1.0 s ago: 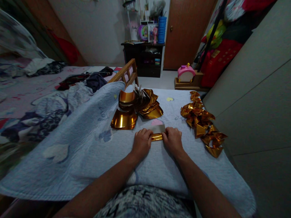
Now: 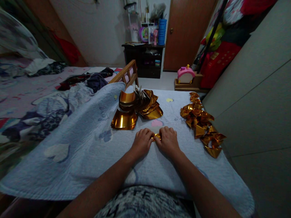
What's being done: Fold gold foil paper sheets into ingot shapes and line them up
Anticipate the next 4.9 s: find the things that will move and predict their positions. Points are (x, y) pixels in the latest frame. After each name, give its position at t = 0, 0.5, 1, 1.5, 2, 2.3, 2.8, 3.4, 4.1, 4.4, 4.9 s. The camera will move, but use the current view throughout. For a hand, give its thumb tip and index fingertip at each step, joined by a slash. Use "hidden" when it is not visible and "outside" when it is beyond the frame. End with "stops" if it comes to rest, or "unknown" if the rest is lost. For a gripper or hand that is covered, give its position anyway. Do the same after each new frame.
left hand: (153, 139)/(154, 137) (152, 140)/(154, 137) (152, 139)/(155, 137) (155, 143)/(160, 140) (150, 150)/(153, 142) (147, 146)/(149, 139) (153, 137)/(149, 119) (156, 137)/(151, 121) (158, 140)/(158, 131) (159, 140)/(157, 136) (157, 136)/(155, 132)
right hand: (155, 136)/(160, 135) (158, 137)/(162, 132) (169, 133)/(170, 129) (160, 136)/(159, 136) (160, 135)/(159, 136) (160, 136)/(159, 136) (162, 136)/(161, 134) (161, 134)/(160, 128) (163, 132)/(160, 129) (162, 132)/(161, 129) (161, 134)/(162, 126)

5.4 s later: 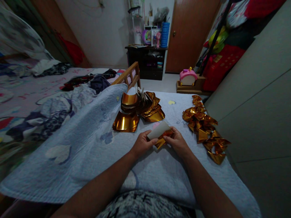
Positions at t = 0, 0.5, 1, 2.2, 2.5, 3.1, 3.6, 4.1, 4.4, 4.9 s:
left hand: (160, 140)/(157, 137) (156, 141)/(159, 139) (151, 143)/(160, 139) (155, 140)/(159, 140) (158, 145)/(161, 142) (162, 148)/(161, 145) (161, 150)/(164, 142) (155, 137)/(159, 136) (155, 137)/(158, 134) (148, 133)/(153, 131)
right hand: (163, 136)/(165, 131) (164, 136)/(169, 123) (165, 135)/(165, 129) (162, 139)/(160, 135) (162, 138)/(160, 138) (167, 133)/(165, 127) (169, 135)/(167, 129) unknown

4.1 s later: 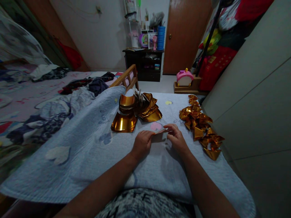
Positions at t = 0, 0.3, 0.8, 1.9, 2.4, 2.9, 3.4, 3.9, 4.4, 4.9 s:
left hand: (152, 137)/(156, 135) (152, 136)/(156, 134) (146, 133)/(151, 130) (151, 142)/(157, 143) (156, 146)/(161, 143) (156, 142)/(157, 144) stops

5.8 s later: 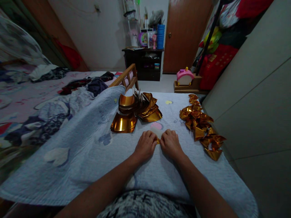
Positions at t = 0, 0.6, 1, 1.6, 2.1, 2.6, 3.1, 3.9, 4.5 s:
left hand: (156, 142)/(157, 141) (158, 142)/(161, 141) (158, 143)/(161, 140) (159, 143)/(161, 141) (158, 143)/(161, 141) (158, 142)/(161, 139) (156, 142)/(155, 129) (156, 144)/(153, 126) (155, 141)/(148, 122)
right hand: (160, 139)/(162, 140) (161, 139)/(162, 140) (159, 141)/(162, 139) (164, 139)/(164, 135) (164, 139)/(164, 135) (162, 138)/(165, 134) (162, 140)/(163, 137) (162, 138)/(163, 136) (165, 135)/(166, 139)

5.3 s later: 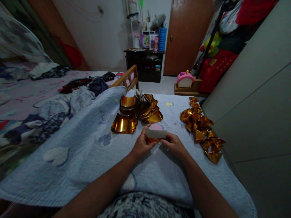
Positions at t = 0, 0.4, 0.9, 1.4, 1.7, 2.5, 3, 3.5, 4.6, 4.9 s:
left hand: (159, 142)/(151, 125) (156, 142)/(150, 124) (151, 146)/(159, 134) (153, 145)/(160, 139) (152, 146)/(160, 138) (155, 145)/(162, 141) (154, 144)/(162, 138) (155, 145)/(162, 139) (158, 145)/(162, 142) (157, 145)/(162, 142)
right hand: (160, 141)/(156, 135) (162, 138)/(160, 132) (164, 134)/(165, 127) (166, 133)/(166, 127) (166, 133)/(166, 126) (167, 134)/(165, 128) (167, 134)/(165, 128) (167, 134)/(165, 129) (166, 135)/(164, 130) (166, 136)/(164, 133)

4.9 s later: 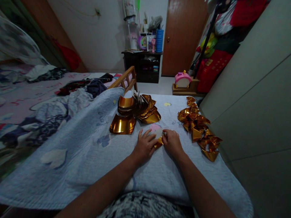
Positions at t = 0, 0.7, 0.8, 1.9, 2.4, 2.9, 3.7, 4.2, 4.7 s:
left hand: (155, 145)/(160, 142) (159, 147)/(160, 147) (158, 147)/(158, 147) (156, 146)/(157, 146) (155, 145)/(154, 146) (154, 146)/(154, 146) (154, 143)/(152, 145) stops
right hand: (164, 136)/(162, 133) (164, 140)/(161, 140) (164, 141)/(161, 141) (160, 148)/(158, 146) (159, 145)/(157, 145) (157, 145)/(156, 146) (157, 142)/(158, 145) stops

